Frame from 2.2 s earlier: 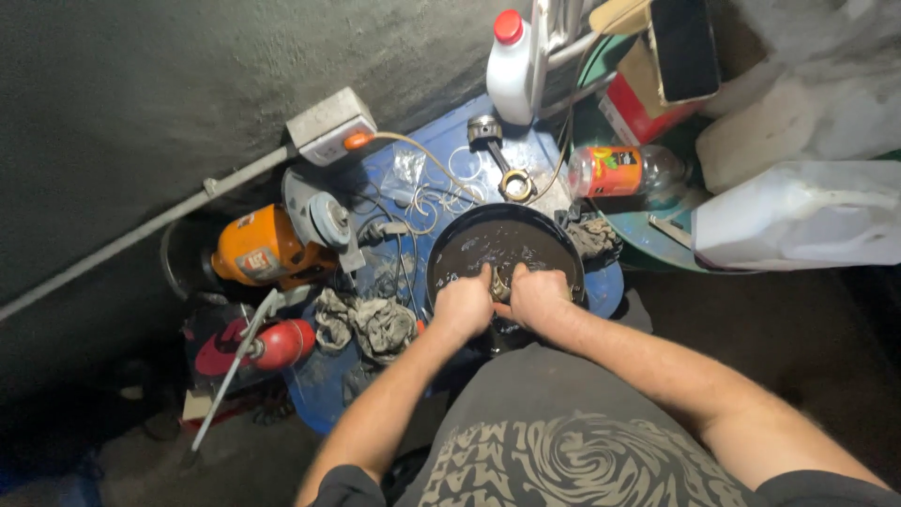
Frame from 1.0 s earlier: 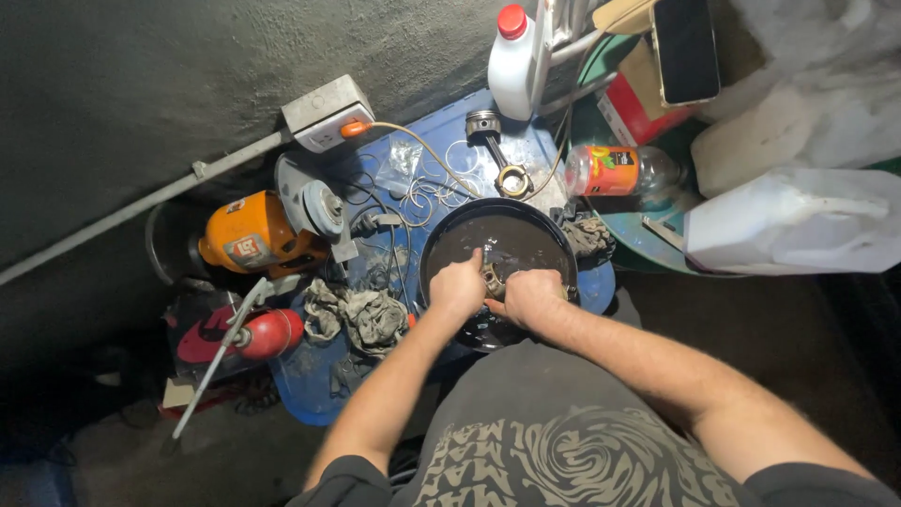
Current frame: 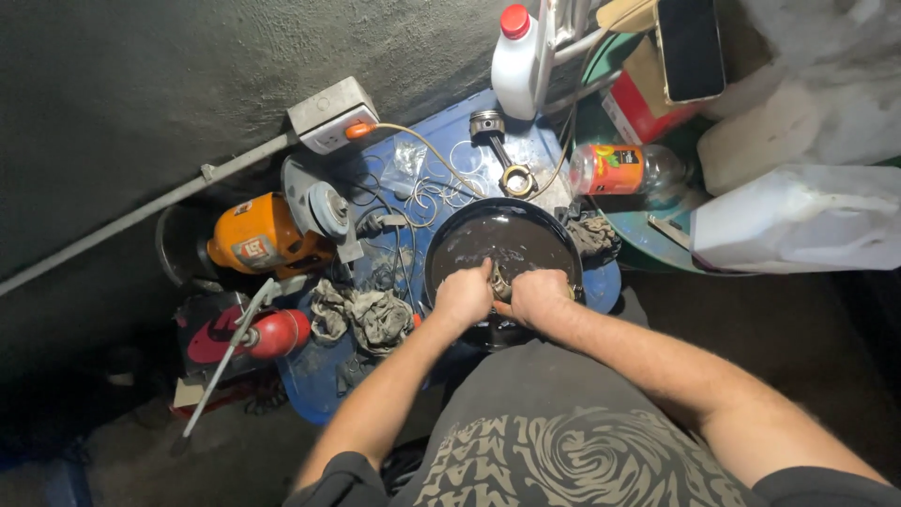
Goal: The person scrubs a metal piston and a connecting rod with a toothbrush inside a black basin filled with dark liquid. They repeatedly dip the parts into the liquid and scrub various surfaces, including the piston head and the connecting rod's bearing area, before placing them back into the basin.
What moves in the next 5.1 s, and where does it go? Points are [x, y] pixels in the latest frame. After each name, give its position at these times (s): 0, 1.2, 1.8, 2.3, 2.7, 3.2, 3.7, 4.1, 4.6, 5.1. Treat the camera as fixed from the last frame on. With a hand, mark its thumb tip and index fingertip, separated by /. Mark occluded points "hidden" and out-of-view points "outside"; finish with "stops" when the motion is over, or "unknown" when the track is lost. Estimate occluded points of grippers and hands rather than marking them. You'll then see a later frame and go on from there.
metal piston with connecting rod: [503, 287] [504, 287] [501, 286] [501, 289] [504, 286] [504, 284] [504, 288] [495, 284] stops
toothbrush: hidden hidden hidden hidden [483, 287] [461, 258] [466, 256] [453, 261] hidden hidden
left hand: [485, 278]/[490, 262] [487, 276]/[487, 258] [485, 268]/[481, 261] [482, 287]/[483, 272] [481, 286]/[471, 273] [486, 270]/[481, 266] [477, 264]/[469, 261] [472, 271]/[454, 263] stops
right hand: [491, 308]/[529, 293] [491, 307]/[528, 295] [491, 309]/[527, 293] [493, 310]/[528, 294] [491, 305]/[531, 290] [492, 305]/[532, 290] [501, 314]/[534, 288] [494, 306]/[516, 271] [479, 301]/[500, 275] [481, 296]/[514, 287]

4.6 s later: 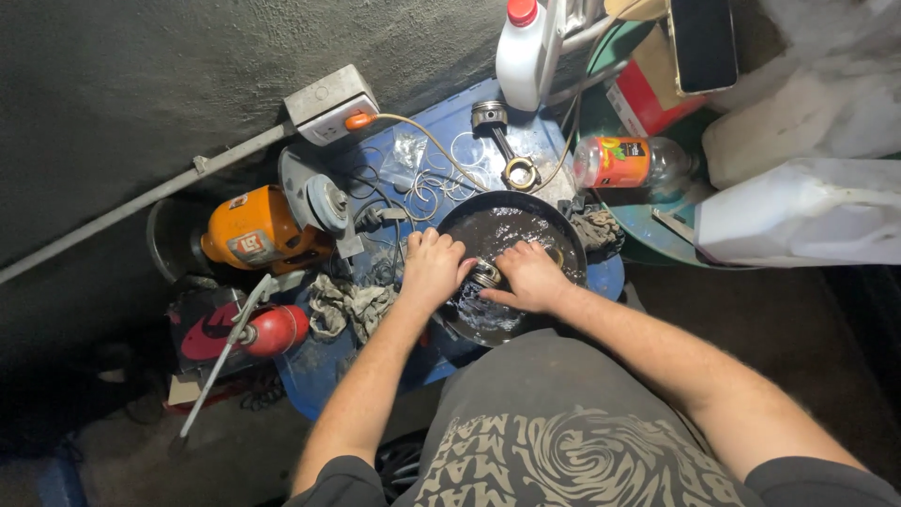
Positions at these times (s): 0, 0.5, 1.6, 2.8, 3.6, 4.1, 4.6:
metal piston with connecting rod: [490, 275] [497, 275] [502, 284] stops
left hand: [473, 263]/[456, 257] [472, 264]/[455, 259] [484, 259]/[467, 260] [495, 269]/[482, 275] [496, 265]/[485, 269] [501, 266]/[492, 270] [487, 257]/[478, 262]
right hand: [484, 296]/[505, 269] [486, 291]/[519, 281] [495, 303]/[529, 282] stops

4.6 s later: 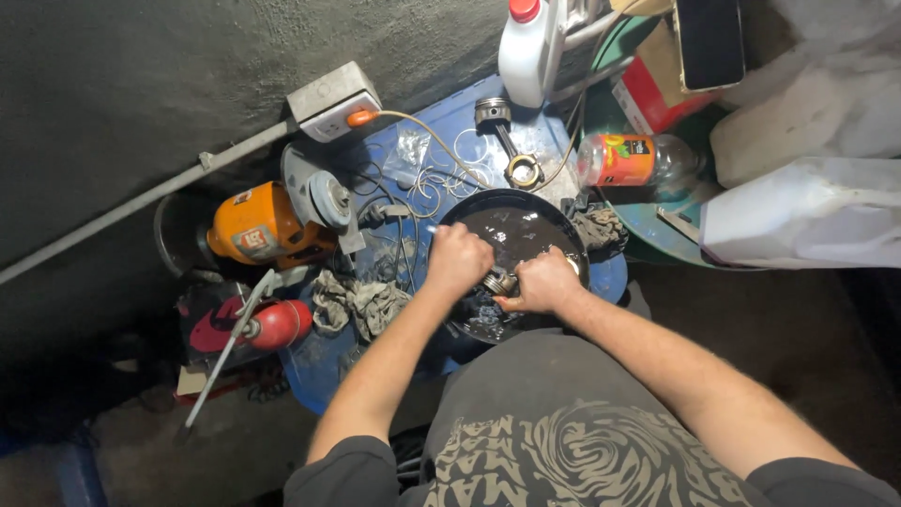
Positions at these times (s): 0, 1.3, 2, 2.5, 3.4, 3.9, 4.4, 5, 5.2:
left hand: [488, 254]/[479, 259] [495, 260]/[488, 267] [496, 258]/[484, 263] [488, 252]/[477, 257] [481, 267]/[472, 281] [483, 280]/[474, 289] [486, 285]/[476, 294] [480, 277]/[471, 285] [490, 284]/[479, 294]

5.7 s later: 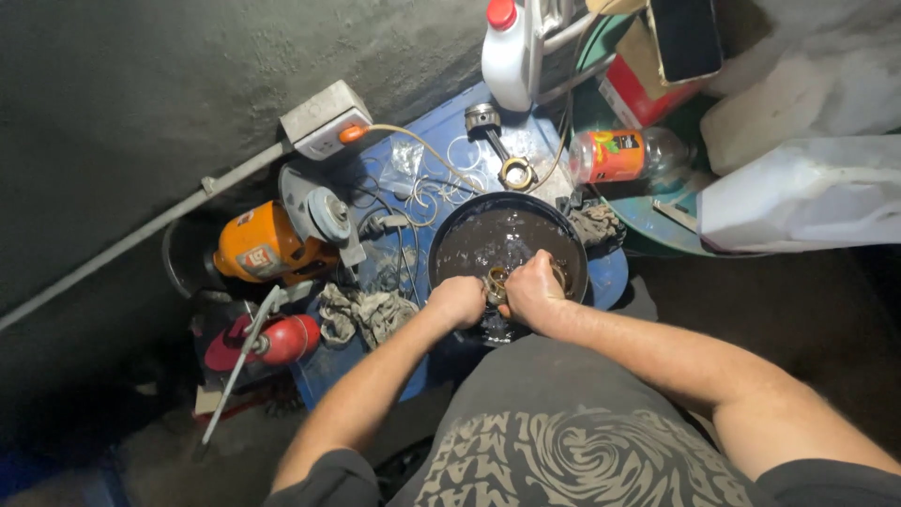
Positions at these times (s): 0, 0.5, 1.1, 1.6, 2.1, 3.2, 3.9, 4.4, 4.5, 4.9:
left hand: [484, 292]/[477, 300] [469, 268]/[465, 271] [488, 290]/[479, 298] [482, 292]/[476, 298] [492, 290]/[483, 297] [489, 284]/[479, 291] [494, 285]/[480, 294] [494, 281]/[481, 290] [496, 292]/[486, 300] [492, 279]/[481, 289]

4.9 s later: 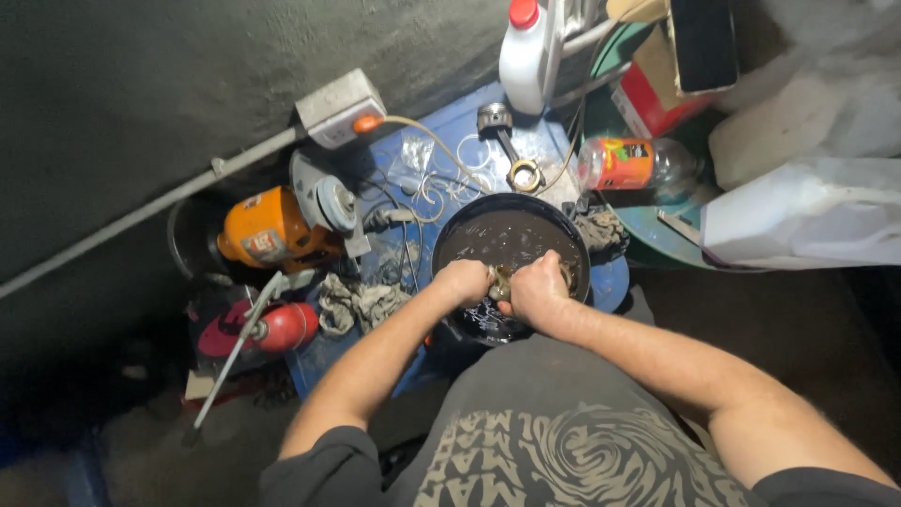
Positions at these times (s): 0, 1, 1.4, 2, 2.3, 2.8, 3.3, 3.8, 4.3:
toothbrush: hidden [463, 269] [470, 269] [477, 269] [481, 271] [477, 265] [473, 262] [470, 264] [478, 262]
left hand: [493, 277]/[482, 287] [472, 262]/[459, 273] [476, 271]/[465, 271] [492, 271]/[480, 275] [502, 281]/[490, 283] [503, 271]/[493, 275] [495, 266]/[487, 271] [489, 270]/[478, 272] [500, 279]/[492, 281]

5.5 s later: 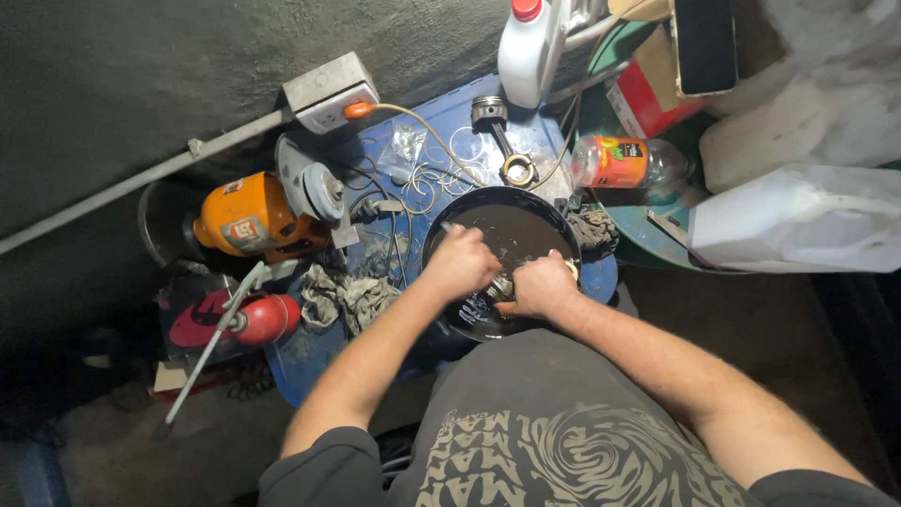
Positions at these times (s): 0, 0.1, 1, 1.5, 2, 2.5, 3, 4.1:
toothbrush: [474, 256] [473, 256] [472, 256] [468, 254] [452, 260] hidden hidden hidden
left hand: [494, 271]/[488, 272] [493, 271]/[487, 273] [494, 269]/[486, 271] [493, 265]/[483, 267] [457, 257]/[448, 260] [475, 287]/[480, 265] [479, 295]/[479, 270] [478, 275]/[480, 254]
right hand: [493, 311]/[529, 284] [495, 312]/[529, 284] [491, 310]/[529, 285] [493, 308]/[528, 282] [497, 309]/[530, 281] [509, 287]/[529, 282] [503, 299]/[527, 281] [504, 299]/[525, 286]

